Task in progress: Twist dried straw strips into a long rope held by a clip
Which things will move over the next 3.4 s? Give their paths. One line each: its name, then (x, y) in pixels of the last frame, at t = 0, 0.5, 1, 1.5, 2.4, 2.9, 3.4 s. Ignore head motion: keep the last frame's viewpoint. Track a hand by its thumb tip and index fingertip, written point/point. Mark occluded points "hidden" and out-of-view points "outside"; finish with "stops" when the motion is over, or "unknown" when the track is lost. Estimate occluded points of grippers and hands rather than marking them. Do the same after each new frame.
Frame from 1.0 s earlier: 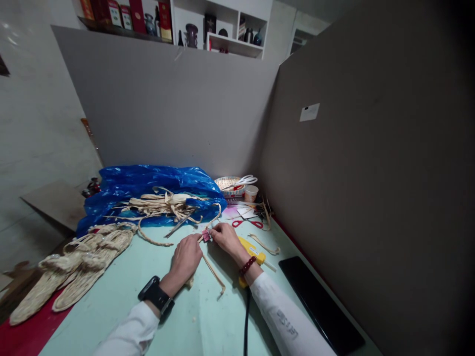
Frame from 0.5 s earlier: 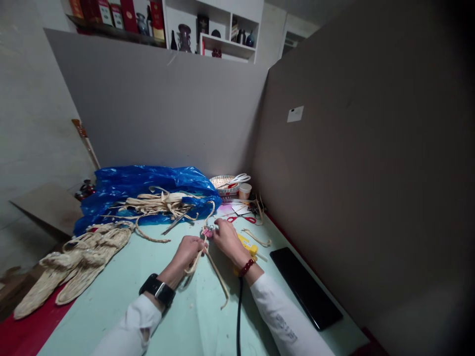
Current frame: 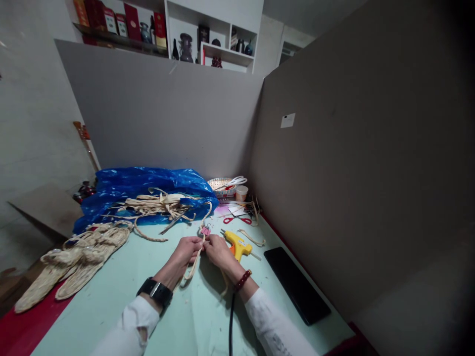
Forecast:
left hand: (206, 245)/(203, 247) (200, 245)/(202, 252) (202, 260)/(208, 256) (202, 248)/(199, 258) (204, 248)/(202, 252) (203, 248)/(197, 252) (204, 247)/(199, 255)
right hand: (207, 242)/(202, 248) (209, 244)/(205, 249) (210, 247)/(209, 255) (210, 248)/(205, 252) (213, 247)/(211, 252) (203, 261)/(199, 260) (207, 248)/(203, 257)

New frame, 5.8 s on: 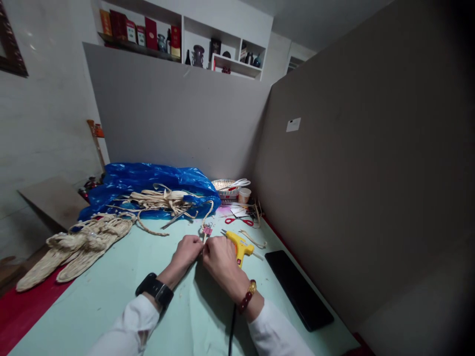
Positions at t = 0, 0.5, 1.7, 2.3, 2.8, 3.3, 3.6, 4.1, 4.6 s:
left hand: (202, 247)/(199, 250) (205, 244)/(200, 248) (204, 256)/(207, 258) (211, 249)/(207, 250) (205, 247)/(203, 255) (201, 249)/(196, 254) (201, 247)/(194, 251) (205, 247)/(198, 254) (202, 250)/(204, 261)
right hand: (209, 248)/(207, 253) (209, 238)/(206, 244) (209, 249)/(203, 247) (208, 246)/(204, 249) (210, 249)/(206, 254) (207, 256)/(204, 257) (198, 259)/(200, 263) (204, 246)/(201, 255) (209, 248)/(203, 254)

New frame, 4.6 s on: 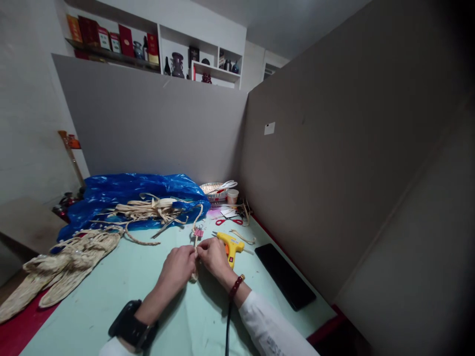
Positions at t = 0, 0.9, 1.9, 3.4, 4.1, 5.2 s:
left hand: (195, 253)/(197, 264) (199, 252)/(197, 252) (196, 254)/(191, 259) (199, 265)/(203, 269) unknown
right hand: (202, 251)/(196, 257) (199, 252)/(193, 258) (204, 259)/(202, 262) (203, 255)/(204, 264) (201, 254)/(194, 259) (192, 267)/(194, 271)

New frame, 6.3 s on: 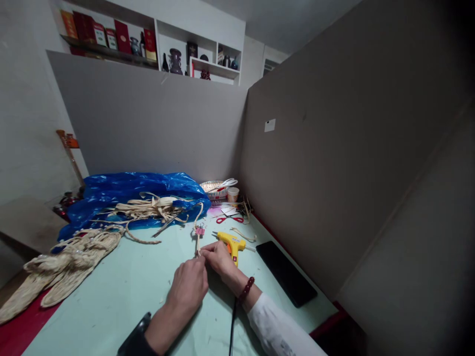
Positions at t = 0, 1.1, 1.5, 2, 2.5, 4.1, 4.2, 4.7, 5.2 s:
right hand: (202, 255)/(199, 264) (204, 257)/(205, 265) (196, 266)/(195, 269) (203, 244)/(201, 256) (200, 257)/(199, 265) (200, 258)/(198, 263) (200, 260)/(199, 263) (196, 272)/(195, 269) (190, 260)/(195, 262)

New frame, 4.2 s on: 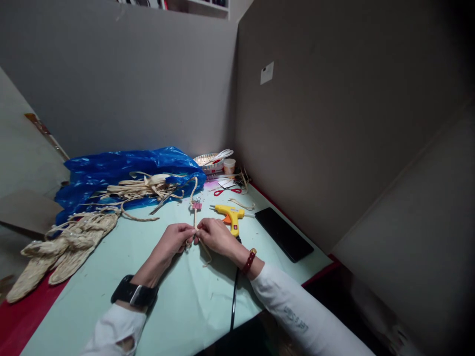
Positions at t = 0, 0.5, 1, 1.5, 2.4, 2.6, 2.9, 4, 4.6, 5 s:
loose dried straw strip: (245, 179) (245, 179) (245, 179) (245, 179) (245, 179) (245, 179) (245, 179) (245, 179) (245, 179) (245, 168)
left hand: (201, 231)/(197, 237) (194, 230)/(186, 239) (193, 230)/(189, 237) (194, 233)/(188, 243) (202, 241)/(205, 247) (204, 247)/(209, 252) (212, 279)/(217, 285) (199, 228)/(195, 237) stops
right hand: (199, 232)/(198, 234) (195, 243)/(194, 240) (187, 233)/(193, 234) (197, 228)/(195, 237) (197, 226)/(200, 237) (196, 225)/(194, 234) (195, 227)/(196, 237) (203, 231)/(202, 231) (241, 181)/(239, 186) (243, 181)/(243, 182)

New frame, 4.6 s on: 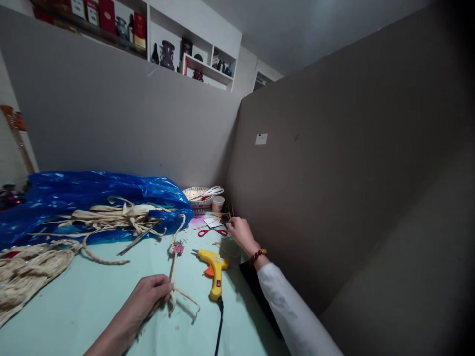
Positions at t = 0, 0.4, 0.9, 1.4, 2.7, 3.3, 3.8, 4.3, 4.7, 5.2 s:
loose dried straw strip: (232, 213) (233, 209) (202, 259) (174, 268) (191, 260) (181, 287) (185, 285) (183, 289) (194, 319) (198, 332)
left hand: (177, 283)/(166, 297) (178, 282)/(166, 296) (177, 282)/(167, 296) (177, 281)/(168, 290) (176, 283)/(170, 290) (174, 282)/(171, 279) (176, 280)/(170, 284) (178, 282)/(175, 283) (174, 282)/(171, 285) (176, 286)/(167, 294)
right hand: (229, 226)/(226, 230) (230, 224)/(230, 225) (204, 275)/(198, 267) (186, 278)/(184, 282) (191, 266)/(183, 282) (192, 297)/(192, 302) (193, 308)/(191, 305) (189, 317)/(187, 315) (179, 285)/(179, 288) (177, 292)/(177, 305)

